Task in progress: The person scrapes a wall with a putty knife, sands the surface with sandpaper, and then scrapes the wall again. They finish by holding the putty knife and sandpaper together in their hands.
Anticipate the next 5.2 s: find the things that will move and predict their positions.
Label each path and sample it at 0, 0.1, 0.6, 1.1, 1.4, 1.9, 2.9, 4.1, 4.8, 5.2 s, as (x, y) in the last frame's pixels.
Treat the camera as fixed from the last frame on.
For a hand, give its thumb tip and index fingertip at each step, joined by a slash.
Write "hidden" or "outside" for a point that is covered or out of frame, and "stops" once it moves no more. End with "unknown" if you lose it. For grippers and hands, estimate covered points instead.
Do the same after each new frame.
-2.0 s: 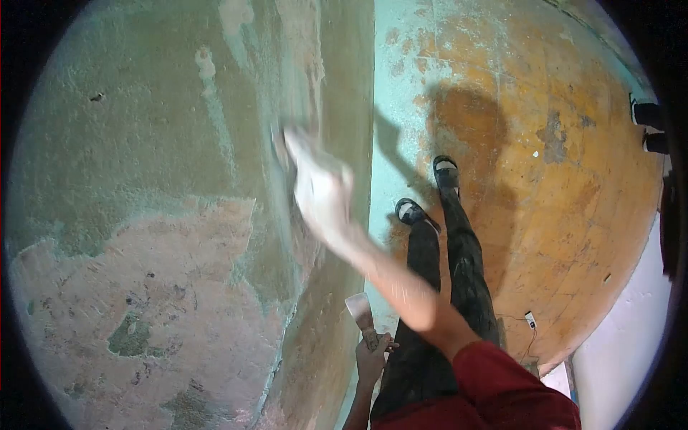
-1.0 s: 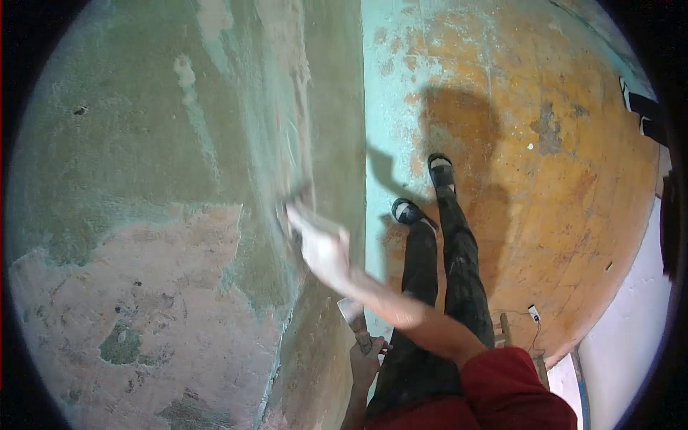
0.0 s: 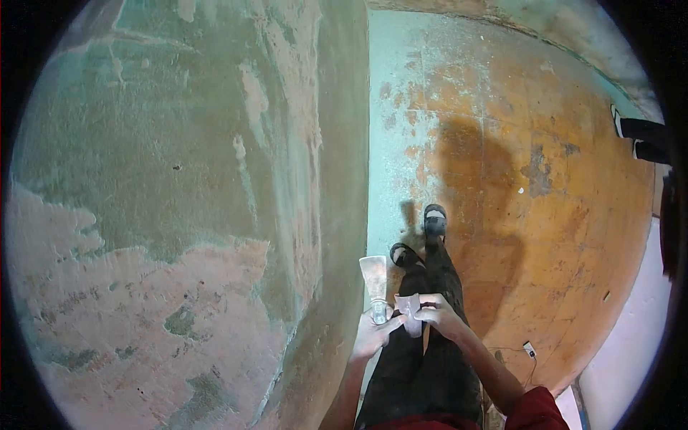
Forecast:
metal putty knife: (376, 292) (377, 291) (388, 293) (378, 290) (382, 297) (359, 310) (365, 317) (362, 325) (371, 343) (368, 356)
folded piece of sandpaper: (410, 313) (411, 315) (426, 316) (412, 313) (408, 315) (370, 153) (280, 70) (290, 43) (311, 215) (304, 179)
left hand: (401, 319)/(395, 320) (406, 317)/(396, 318) (421, 320)/(410, 315) (415, 309)/(400, 313) (410, 314)/(398, 311) (382, 322)/(378, 326) (386, 329)/(382, 335) (384, 339)/(380, 345) (389, 353)/(389, 358) (383, 367)/(382, 371)
right hand: (415, 318)/(402, 309) (414, 317)/(403, 307) (429, 318)/(421, 317) (413, 310)/(401, 306) (402, 307)/(393, 308) (362, 160)/(357, 148) (296, 72)/(283, 49) (296, 92)/(287, 57) (325, 214)/(306, 197) (313, 204)/(308, 171)

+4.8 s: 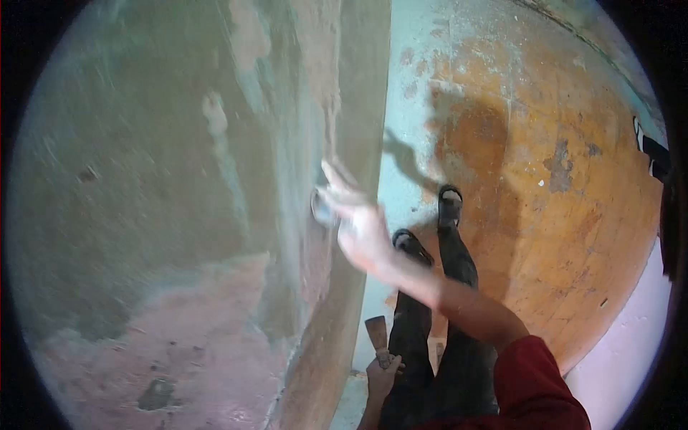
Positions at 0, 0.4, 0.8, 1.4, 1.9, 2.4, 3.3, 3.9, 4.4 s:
metal putty knife: (380, 343) (374, 353) (367, 351) (366, 334) (371, 326) (371, 356) (366, 354) (368, 349) (355, 372)
folded piece of sandpaper: (324, 204) (317, 158) (319, 147) (302, 298) (297, 268) (291, 241) (305, 238) (394, 354) (369, 380)
left hand: (399, 355)/(398, 360) (389, 366)/(388, 369) (382, 365)/(381, 367) (381, 360)/(379, 361) (383, 357)/(382, 355) (384, 364)/(383, 364) (381, 364)/(382, 367) (386, 352)/(393, 354) (358, 373)/(364, 364)
right hand: (342, 203)/(318, 180) (328, 191)/(324, 147) (325, 204)/(322, 163) (303, 301)/(301, 266) (290, 281)/(303, 239) (278, 280)/(293, 229) (298, 260)/(301, 218) (399, 360)/(396, 339) (380, 385)/(374, 367)

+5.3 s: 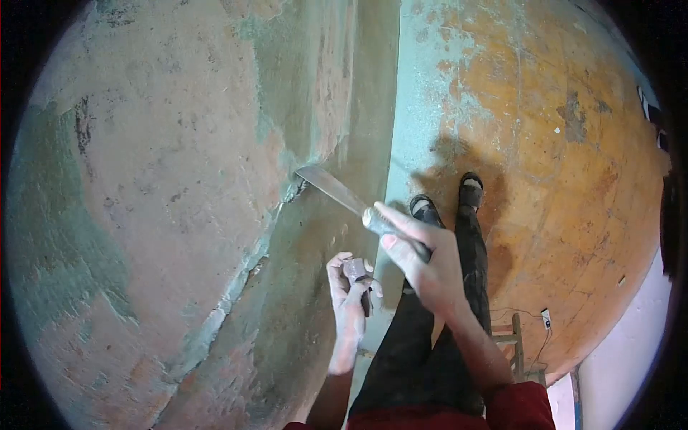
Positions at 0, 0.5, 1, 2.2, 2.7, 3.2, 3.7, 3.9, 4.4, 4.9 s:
metal putty knife: (360, 209) (350, 218) (354, 202) (351, 199) (351, 194) (367, 190) (387, 234) (394, 256) (383, 272) (377, 274)
folded piece of sandpaper: (358, 277) (354, 230) (359, 218) hidden hidden hidden (402, 226) (419, 271) (417, 265) (411, 281)
left hand: (367, 279)/(350, 253) (350, 208)/(356, 189) (355, 194)/(358, 190) (348, 173)/(357, 177) (354, 175)/(362, 182) (366, 181)/(369, 176) (392, 221)/(395, 214) (398, 246)/(401, 238) (409, 265)/(412, 262) (411, 286)/(404, 275)
right hand: (384, 246)/(380, 213) (375, 254)/(374, 220) (384, 240)/(379, 209) (378, 232)/(376, 199) (383, 223)/(379, 191) (397, 223)/(392, 189) (406, 259)/(400, 244) (410, 277)/(410, 265) (419, 272)/(425, 244) (415, 281)/(406, 270)

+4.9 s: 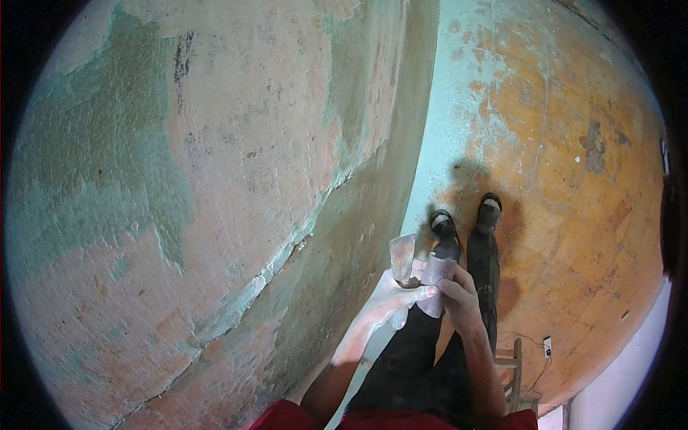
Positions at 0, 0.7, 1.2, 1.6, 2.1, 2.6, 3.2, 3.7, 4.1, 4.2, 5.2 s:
metal putty knife: (403, 274) (381, 305) (387, 316) (385, 306) (388, 316) (416, 322) (496, 332) hidden hidden hidden hidden
folded piece of sandpaper: (435, 284) (364, 171) (345, 144) (320, 182) (356, 73) (450, 309) (521, 321) hidden hidden hidden hidden
left hand: (435, 288)/(429, 277) (400, 302)/(397, 295) (400, 318)/(400, 306) (403, 321)/(402, 312) (400, 319)/(400, 317) (437, 328)/(435, 318) (505, 350)/(504, 325) unknown
right hand: (439, 284)/(431, 273) (352, 188)/(361, 151) (347, 141)/(349, 115) (341, 184)/(329, 151) (386, 63)/(384, 41) (457, 326)/(457, 305) (551, 382)/(562, 347) unknown

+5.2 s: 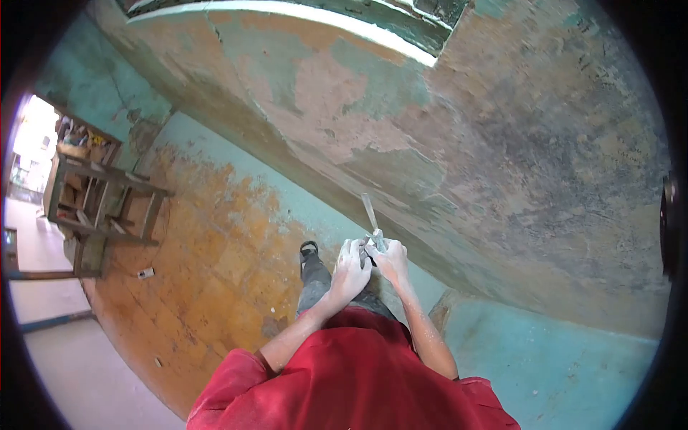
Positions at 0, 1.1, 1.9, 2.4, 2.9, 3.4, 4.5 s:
metal putty knife: (375, 227) (335, 217) (341, 220) (315, 230) (291, 252) (310, 222) (325, 209)
folded piece of sandpaper: (364, 253) (313, 243) (315, 251) (302, 240) (301, 231) (290, 227) (308, 219)
left hand: (367, 255)/(362, 243) (308, 242)/(312, 232) (312, 251)/(309, 224) (316, 236)/(308, 219) (298, 224)/(298, 210) (296, 217)/(297, 202) (296, 222)/(290, 202)
right hand: (369, 245)/(374, 247) (316, 252)/(313, 224) (323, 255)/(316, 229) (327, 255)/(318, 233) (325, 255)/(298, 221) (319, 243)/(311, 216) (319, 228)/(319, 216)

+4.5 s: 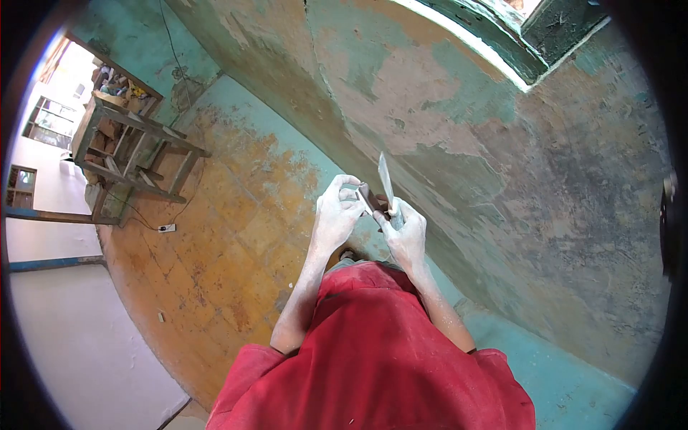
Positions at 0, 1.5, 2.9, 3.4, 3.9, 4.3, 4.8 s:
metal putty knife: (390, 197) (414, 246) (417, 241) (422, 242) (420, 234) (425, 239) (430, 247)
folded piece of sandpaper: (372, 202) (348, 133) (328, 117) (331, 121) (330, 122) (372, 150) (376, 154)
left hand: (360, 203)/(357, 182) (345, 125)/(348, 128) (344, 121)/(348, 124) (349, 118)/(351, 119) (340, 127)/(346, 129) (374, 145)/(377, 150) (361, 134)/(363, 138)
right hand: (381, 214)/(382, 202) (408, 252)/(414, 248) (413, 251)/(415, 251) (413, 253)/(415, 246) (413, 246)/(415, 242) (419, 249)/(421, 245) (422, 253)/(425, 249)

